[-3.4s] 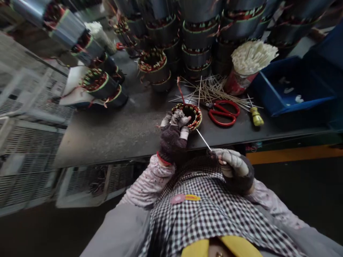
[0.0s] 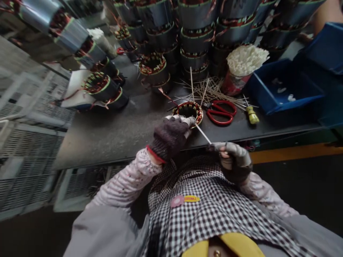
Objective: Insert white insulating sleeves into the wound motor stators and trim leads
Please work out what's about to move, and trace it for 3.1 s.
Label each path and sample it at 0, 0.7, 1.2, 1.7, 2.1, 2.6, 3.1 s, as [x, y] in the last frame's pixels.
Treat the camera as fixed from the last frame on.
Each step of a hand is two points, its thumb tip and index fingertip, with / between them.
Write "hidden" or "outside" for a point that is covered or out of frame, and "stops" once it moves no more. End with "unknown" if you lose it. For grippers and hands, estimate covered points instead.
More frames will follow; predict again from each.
wound motor stator: [188, 116] [187, 117] [183, 116] [181, 115] [179, 112] [184, 116] [186, 120]
white insulating sleeve: [205, 93] [206, 95] [207, 96] [208, 97] [208, 96] [210, 98] hidden
left hand: [189, 131]/[189, 121] [184, 122]/[184, 113] [185, 125]/[186, 123] [185, 125]/[187, 123] [185, 125]/[188, 121] [185, 122]/[186, 114] [194, 129]/[192, 125]

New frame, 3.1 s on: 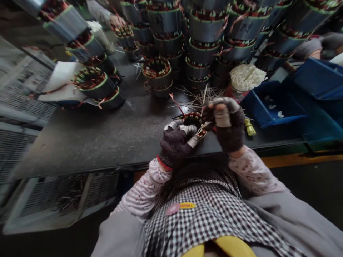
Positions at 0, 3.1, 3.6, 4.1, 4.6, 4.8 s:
wound motor stator: [192, 128] [151, 56] stops
wound motor stator: [94, 83] hidden [120, 101] [185, 127] [187, 128] [187, 129]
red-handled scissors: hidden [211, 126] [212, 123] [222, 120] stops
right hand: [217, 101]/[210, 102] [214, 120]/[211, 117] [214, 119]/[211, 117] [200, 140]/[193, 131] [241, 104]/[236, 105] [245, 91]/[246, 90]

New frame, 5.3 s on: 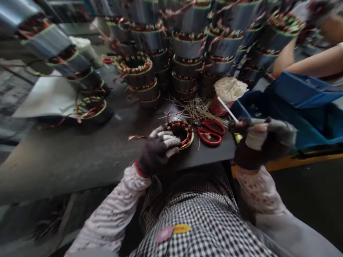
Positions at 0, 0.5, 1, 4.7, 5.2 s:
wound motor stator: [180, 136] [175, 136] [174, 138] [172, 134] [175, 141]
white insulating sleeve: [228, 110] [187, 155] [182, 149] hidden [192, 128]
left hand: [176, 149]/[180, 146] [177, 147]/[175, 140] [180, 146]/[179, 145] [198, 169]/[199, 161] [170, 135]/[164, 127]
right hand: [247, 128]/[243, 130] [194, 168]/[194, 166] [185, 152]/[184, 150] [182, 163]/[180, 151] [184, 147]/[182, 145]

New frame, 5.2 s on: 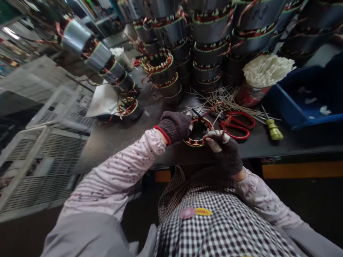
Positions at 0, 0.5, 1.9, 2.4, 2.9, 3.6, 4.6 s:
wound motor stator: [197, 132] [202, 130] [200, 126] [199, 129] [198, 126] stops
white insulating sleeve: [216, 119] [217, 104] [214, 104] [216, 109] [213, 103] stops
white insulating sleeve: hidden hidden hidden hidden [215, 145] [204, 132] hidden
left hand: [192, 126]/[186, 118] [195, 119]/[187, 114] [204, 142]/[206, 136] [204, 138]/[206, 138] [197, 132]/[196, 126] [202, 133]/[205, 131] [204, 138]/[206, 134]
right hand: [206, 138]/[205, 136] [181, 156]/[174, 151] [260, 109]/[261, 108] [279, 78]/[280, 79] [226, 164]/[221, 159] [206, 135]/[205, 134] [212, 135]/[207, 137]

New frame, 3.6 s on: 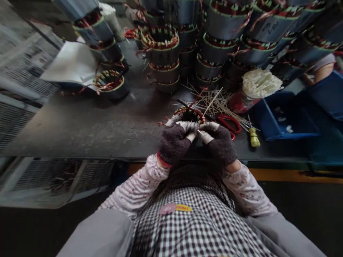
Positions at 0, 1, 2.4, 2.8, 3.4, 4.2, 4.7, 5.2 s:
red-handled scissors: [229, 124] [229, 124] [229, 124] [229, 124] [229, 124] [229, 124] [229, 124] [220, 126]
white insulating sleeve: [212, 102] [213, 103] [204, 86] [202, 88] [203, 87] [204, 89] [208, 89] [207, 96]
white insulating sleeve: [197, 129] hidden [199, 99] [196, 101] [199, 103] [201, 104] [203, 105] hidden
white insulating sleeve: hidden hidden [246, 112] [200, 145] [196, 133] [196, 137] [196, 140] hidden
left hand: [195, 131]/[198, 129] [196, 136]/[198, 132] [193, 133]/[194, 125] [190, 129]/[195, 119] [189, 128]/[191, 122] [191, 131]/[194, 127] [191, 133]/[193, 125] [194, 134]/[193, 133]
right hand: [198, 133]/[198, 132] [208, 133]/[201, 135] [254, 141]/[246, 137] [206, 165]/[203, 161] [199, 144]/[196, 142] [199, 133]/[193, 132] [198, 142]/[199, 146] [219, 124]/[222, 118]

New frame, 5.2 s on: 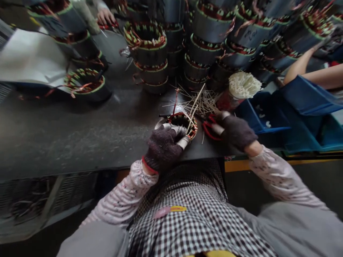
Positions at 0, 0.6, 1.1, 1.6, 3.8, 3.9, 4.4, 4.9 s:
wound motor stator: [183, 128] [182, 127] [183, 126] [183, 127] [140, 14] stops
wound motor stator: [89, 86] [89, 86] [89, 86] [89, 86] [182, 128] stops
red-handled scissors: [211, 126] [218, 133] [214, 128] hidden [214, 125] stops
white insulating sleeve: hidden hidden hidden hidden hidden hidden [246, 100] [199, 152]
left hand: [188, 136]/[186, 135] [181, 140]/[176, 126] [179, 140]/[175, 127] [187, 143]/[180, 125] [177, 136]/[185, 134] [178, 138]/[184, 134] [189, 139]/[187, 138] [187, 139]/[186, 134]
right hand: [209, 124]/[212, 118] [216, 140]/[219, 128] [208, 131]/[212, 127] unknown

